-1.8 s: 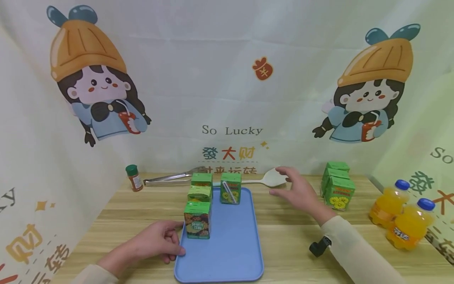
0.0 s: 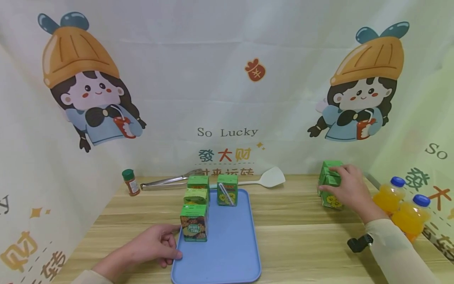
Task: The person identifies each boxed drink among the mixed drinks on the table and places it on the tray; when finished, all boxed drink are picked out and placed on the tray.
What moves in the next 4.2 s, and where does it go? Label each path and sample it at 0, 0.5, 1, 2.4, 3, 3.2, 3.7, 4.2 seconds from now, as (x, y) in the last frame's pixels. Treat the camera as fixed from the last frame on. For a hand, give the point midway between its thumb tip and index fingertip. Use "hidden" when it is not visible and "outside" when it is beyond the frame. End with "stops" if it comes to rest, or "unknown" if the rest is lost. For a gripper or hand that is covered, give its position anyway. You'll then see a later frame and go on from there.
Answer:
green drink carton with yellow flowers: (332, 193) (332, 194) (333, 193) (332, 195) (319, 196) (307, 196) (283, 200) (263, 204)
right hand: (312, 176) (313, 178) (313, 180) (316, 185) (303, 184) (292, 184) (269, 188) (251, 193)

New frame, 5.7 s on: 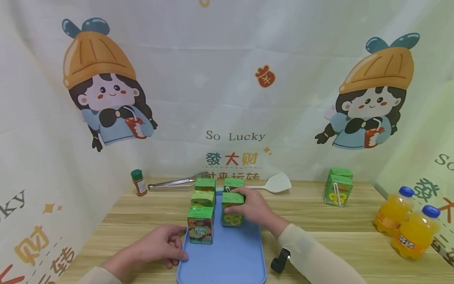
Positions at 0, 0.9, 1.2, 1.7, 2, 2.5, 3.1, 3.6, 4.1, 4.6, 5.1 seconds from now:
right hand: (221, 197) (227, 198) (232, 195) (253, 188) (272, 181) (300, 174) (316, 178) (317, 180) (317, 181) stops

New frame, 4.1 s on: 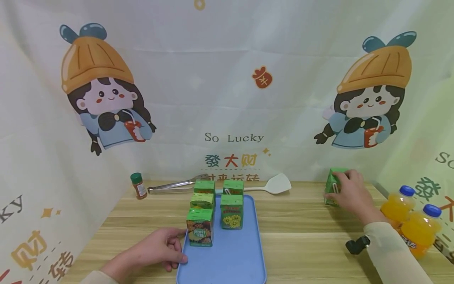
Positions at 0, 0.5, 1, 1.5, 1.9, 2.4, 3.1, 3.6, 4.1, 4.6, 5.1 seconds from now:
green drink carton with straw: (333, 192) (335, 193) (335, 193) (333, 194) (325, 194) (303, 193) (270, 208) (252, 219) (239, 226) (234, 228) (233, 228)
right hand: (317, 181) (319, 182) (320, 183) (317, 182) (309, 180) (288, 180) (257, 194) (239, 205) (226, 211) (222, 215) (227, 210)

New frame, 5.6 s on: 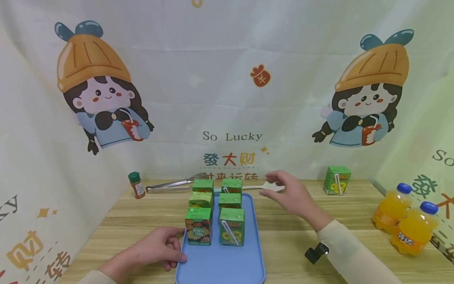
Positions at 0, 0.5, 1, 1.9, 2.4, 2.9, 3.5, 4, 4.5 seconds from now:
green drink carton with straw: (337, 181) (337, 181) (337, 181) (337, 181) (330, 180) (330, 180) (330, 182) (327, 185) (314, 181)
right hand: (255, 180) (283, 166) (301, 162) (314, 164) (316, 167) (318, 169) (320, 172) (317, 175) (305, 172)

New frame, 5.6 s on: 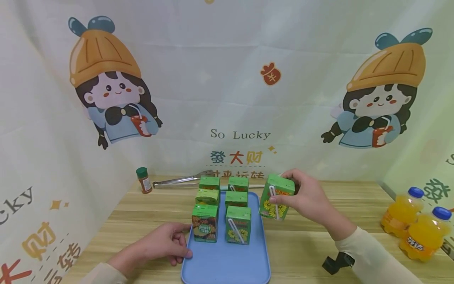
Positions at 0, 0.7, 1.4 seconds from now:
green drink carton with straw: (277, 198) (264, 220) (241, 244)
right hand: (266, 187) (252, 209) (232, 233)

